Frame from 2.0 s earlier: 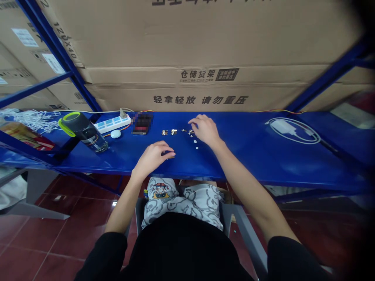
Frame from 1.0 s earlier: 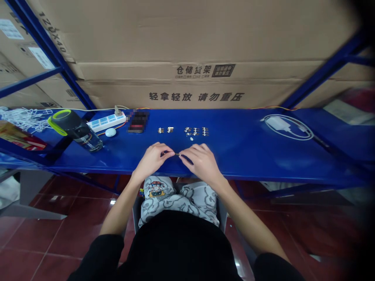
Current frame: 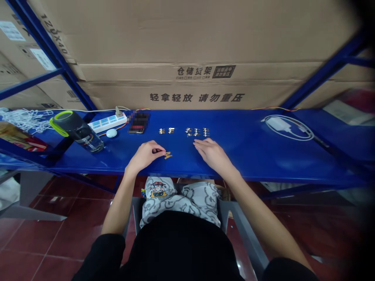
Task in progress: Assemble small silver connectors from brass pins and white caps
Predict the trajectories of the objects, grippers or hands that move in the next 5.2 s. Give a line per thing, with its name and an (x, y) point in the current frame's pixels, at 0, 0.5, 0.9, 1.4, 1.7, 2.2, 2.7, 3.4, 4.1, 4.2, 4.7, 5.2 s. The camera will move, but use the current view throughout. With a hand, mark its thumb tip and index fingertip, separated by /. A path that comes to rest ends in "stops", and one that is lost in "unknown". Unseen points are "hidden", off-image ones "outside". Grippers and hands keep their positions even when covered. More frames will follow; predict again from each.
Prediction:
brass pin: hidden hidden hidden (165, 142) (170, 149) (173, 152) (168, 153) hidden hidden hidden hidden hidden
brass pin: hidden hidden hidden hidden (162, 133) (162, 133) (162, 133) (162, 138) (170, 149) stops
brass pin: (162, 130) (162, 130) (162, 130) (162, 130) (162, 130) (162, 130) (162, 130) (162, 130) (162, 130) (162, 130) (162, 130) (158, 138)
left hand: (165, 152)/(166, 152) (171, 161)/(171, 150) (172, 160)/(174, 155) (168, 151)/(169, 151) (168, 151)/(170, 151) (173, 152)/(175, 154) (165, 152)/(166, 153) (160, 143)/(162, 142) (167, 149)/(168, 150) (168, 149)/(169, 150) (162, 138)/(161, 148) (156, 141)/(158, 137)
right hand: (197, 147)/(192, 145) (174, 133)/(169, 131) (163, 133)/(160, 133) (166, 141)/(164, 142) (173, 150)/(171, 151) (177, 153)/(176, 157) (198, 140)/(196, 142) (164, 138)/(164, 138) (187, 149)/(187, 150) (195, 147)/(195, 148) (164, 130)/(160, 128) (161, 138)/(160, 138)

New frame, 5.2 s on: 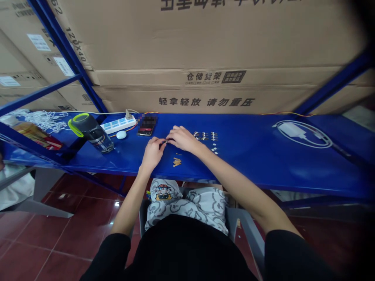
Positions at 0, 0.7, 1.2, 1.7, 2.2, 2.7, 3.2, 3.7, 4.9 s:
brass pin: (166, 140) (168, 144) (168, 144) (167, 137) (183, 144) (179, 148) (180, 152) hidden hidden
white cap: (169, 137) (168, 144) (169, 145) (167, 136) (184, 144) (206, 149) (205, 149) hidden hidden
left hand: (164, 144)/(166, 140) (165, 145)/(166, 144) (165, 144)/(167, 145) (166, 139)/(167, 139) (181, 145)/(183, 145) (176, 147)/(177, 149) (175, 149)/(178, 150) (182, 154)/(184, 155) (180, 147)/(181, 152)
right hand: (169, 141)/(167, 141) (169, 144)/(167, 143) (168, 145)/(168, 143) (166, 142)/(165, 137) (183, 148)/(183, 144) (208, 147)/(205, 147) (222, 142)/(217, 140) (206, 153)/(199, 147) (177, 136)/(176, 135)

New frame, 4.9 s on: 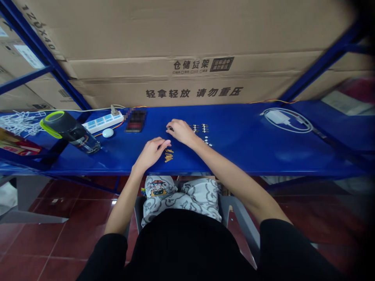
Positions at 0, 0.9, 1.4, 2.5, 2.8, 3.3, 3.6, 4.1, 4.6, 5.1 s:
brass pin: (168, 130) (167, 134) (163, 138) (161, 134) (159, 135) (157, 136) (159, 136) (160, 137) (159, 135) (162, 137)
left hand: (170, 141)/(172, 147) (161, 138)/(164, 138) (161, 140)/(163, 139) (159, 136)/(160, 138) (158, 137)/(159, 138) (155, 137)/(157, 139) (157, 137)/(159, 140) stops
right hand: (167, 130)/(166, 129) (169, 134)/(165, 135) (166, 138)/(163, 139) (167, 138)/(166, 140) (166, 138)/(164, 141) (159, 144)/(160, 145) (163, 138)/(163, 140) (164, 135)/(162, 138) (160, 137)/(159, 131) (167, 136)/(167, 135)

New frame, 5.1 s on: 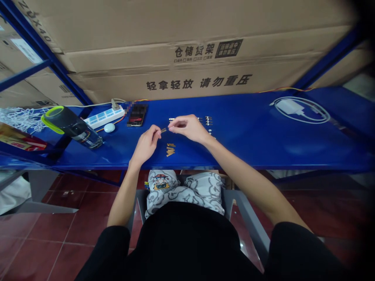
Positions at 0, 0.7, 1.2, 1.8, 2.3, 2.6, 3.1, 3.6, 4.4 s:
brass pin: (163, 130) (170, 140) (170, 141) hidden hidden hidden hidden hidden hidden
brass pin: hidden (172, 120) (170, 122) (168, 122) (158, 127) (157, 126) stops
white cap: hidden hidden hidden (168, 122) (162, 123) (158, 125) hidden hidden (157, 124)
left hand: (159, 132)/(161, 135) (167, 139)/(168, 141) (168, 139)/(169, 140) (162, 133)/(166, 134) (159, 127)/(160, 131) (158, 126)/(160, 129) (159, 127)/(160, 129) (159, 127)/(161, 130) (157, 125)/(155, 122)
right hand: (169, 130)/(169, 129) (185, 122)/(182, 120) (172, 122)/(168, 118) (170, 124)/(168, 125) (160, 129)/(156, 129) (160, 126)/(156, 126) (159, 126)/(157, 126) (158, 128)/(157, 127) (157, 127)/(156, 124)

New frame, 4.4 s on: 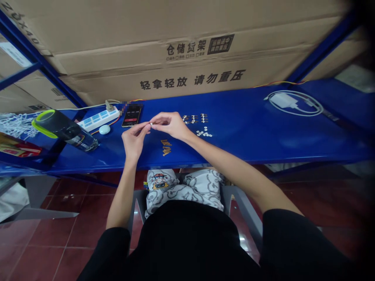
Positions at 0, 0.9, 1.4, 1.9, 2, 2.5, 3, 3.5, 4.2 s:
brass pin: (150, 124) (152, 127) (156, 132) (153, 149) (153, 149) (154, 151) stops
white cap: (151, 124) (153, 127) (183, 129) (206, 129) (205, 129) hidden hidden hidden hidden
brass pin: hidden hidden hidden (185, 122) (185, 122) (185, 122) (184, 120) (177, 134) (181, 142)
white cap: hidden hidden hidden hidden hidden hidden hidden (177, 133) (182, 142)
left hand: (151, 125)/(149, 122) (153, 127)/(151, 124) (155, 133)/(152, 130) (152, 151)/(154, 150) (152, 152)/(155, 150) (153, 154)/(156, 150) (156, 152)/(159, 148) (162, 136)/(165, 134) (177, 144)/(179, 145)
right hand: (151, 127)/(150, 124) (153, 129)/(152, 125) (182, 132)/(182, 127) (208, 129)/(203, 130) (207, 129)/(202, 130) (193, 121)/(188, 120) (186, 123)/(183, 121) (178, 133)/(176, 134) (185, 143)/(184, 143)

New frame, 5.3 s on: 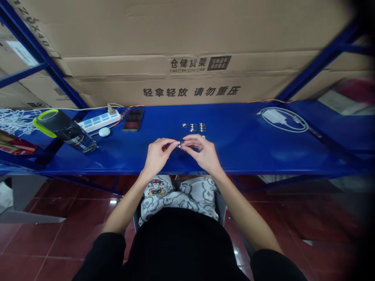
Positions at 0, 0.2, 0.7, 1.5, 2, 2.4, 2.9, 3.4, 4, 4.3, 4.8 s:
brass pin: (179, 144) (180, 145) (179, 145) (172, 142) (153, 153) (153, 155) (153, 153) hidden hidden hidden hidden
white cap: (179, 144) (182, 145) (180, 146) (188, 145) (199, 146) hidden hidden hidden hidden hidden hidden
brass pin with white cap: (185, 125) (185, 125) (185, 125) (185, 125) (185, 125) (185, 125) (184, 125) (177, 142) (176, 145) (164, 135) (161, 133)
left hand: (178, 143)/(178, 144) (181, 145)/(181, 146) (179, 146)/(179, 147) (168, 142)/(168, 145) (151, 150)/(150, 155) (150, 152)/(150, 155) (151, 144)/(151, 146) (169, 140)/(170, 141) (174, 144)/(174, 148) (162, 136)/(162, 139) (157, 133)/(158, 137)
right hand: (182, 147)/(183, 140) (182, 147)/(185, 139) (181, 146)/(185, 143) (188, 147)/(186, 143) (197, 145)/(196, 144) (199, 136)/(198, 140) (185, 126)/(185, 127) (181, 143)/(179, 144) (181, 146)/(175, 145) (194, 160)/(188, 162) (204, 209)/(200, 211)

